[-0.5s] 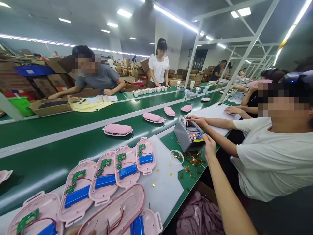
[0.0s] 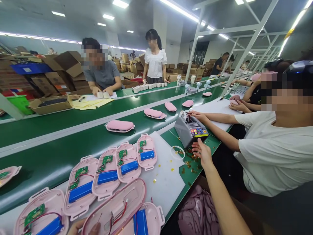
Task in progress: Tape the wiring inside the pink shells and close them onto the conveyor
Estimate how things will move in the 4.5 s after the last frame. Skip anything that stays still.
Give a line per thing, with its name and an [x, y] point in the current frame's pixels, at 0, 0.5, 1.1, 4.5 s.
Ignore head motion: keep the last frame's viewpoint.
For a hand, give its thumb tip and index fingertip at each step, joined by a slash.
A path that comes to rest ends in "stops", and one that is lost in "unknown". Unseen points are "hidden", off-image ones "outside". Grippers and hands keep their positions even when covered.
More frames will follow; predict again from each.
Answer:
pink lid shell with wires: hidden [117, 215] [132, 211] [113, 130]
pink base shell with battery and circuit board: [8, 175] [8, 175] [8, 175] [132, 212]
right hand: [199, 139]/[195, 144] [192, 154]/[193, 156] [110, 224]/[115, 225] unknown

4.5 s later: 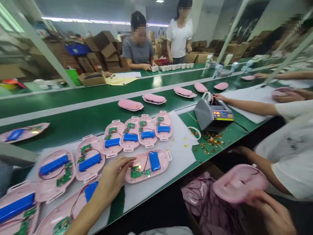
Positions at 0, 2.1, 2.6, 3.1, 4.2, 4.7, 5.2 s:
pink base shell with battery and circuit board: [147, 165] [151, 170] [151, 170] [151, 170] [151, 170] [142, 191] [137, 141]
pink lid shell with wires: hidden hidden hidden [141, 152] [139, 163] [139, 182] [135, 133]
pink base shell with battery and circuit board: [23, 133] [23, 133] [23, 133] [23, 133] [23, 133] [23, 133] [43, 134]

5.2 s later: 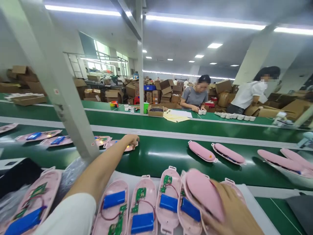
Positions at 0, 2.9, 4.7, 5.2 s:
pink base shell with battery and circuit board: [201, 204] [207, 160] stops
pink lid shell with wires: [204, 194] [207, 154] stops
pink base shell with battery and circuit board: [122, 146] outside outside outside
left hand: [141, 143]/[140, 140] outside unknown

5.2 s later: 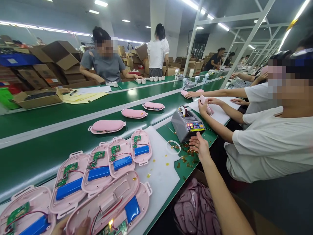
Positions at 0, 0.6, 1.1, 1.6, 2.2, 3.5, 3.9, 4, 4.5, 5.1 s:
pink base shell with battery and circuit board: [128, 212] [128, 212] [128, 212] [128, 212] outside [100, 146] stops
pink lid shell with wires: hidden [111, 206] [114, 209] [119, 204] outside [100, 141] stops
pink base shell with battery and circuit board: outside outside outside outside outside hidden outside [127, 233] [123, 227] outside
pink lid shell with wires: hidden hidden hidden hidden hidden hidden hidden hidden [211, 214] [119, 202]
right hand: [196, 134]/[193, 139] [178, 160]/[178, 158] [98, 220]/[106, 219] [100, 214]/[110, 203] outside/[114, 225] [213, 185]/[214, 184] unknown

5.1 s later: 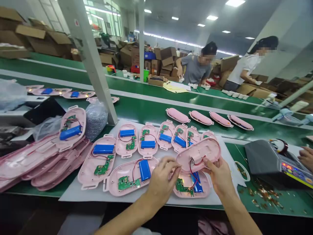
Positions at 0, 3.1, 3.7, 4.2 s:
pink lid shell with wires: [198, 155] [178, 159] [186, 162] [186, 162]
left hand: [178, 168]/[181, 169] [182, 159]/[179, 155] [184, 164]/[187, 157] [184, 164]/[188, 158]
right hand: [202, 158]/[205, 151] [267, 171]/[263, 175] [189, 158]/[187, 161] [187, 160]/[189, 162]

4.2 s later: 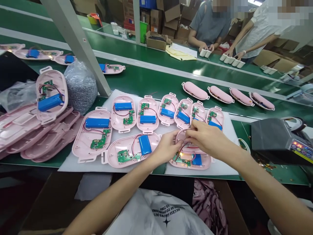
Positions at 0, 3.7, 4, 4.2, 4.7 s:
pink lid shell with wires: [186, 138] [175, 80] stops
pink base shell with battery and circuit board: [111, 68] [183, 144] [192, 145] [193, 151] [201, 158]
pink lid shell with wires: hidden hidden [265, 206] [230, 159] [195, 131]
left hand: [186, 141]/[190, 135] [189, 128]/[184, 123] [188, 137]/[192, 133] [185, 137]/[184, 136] [189, 142]/[190, 144]

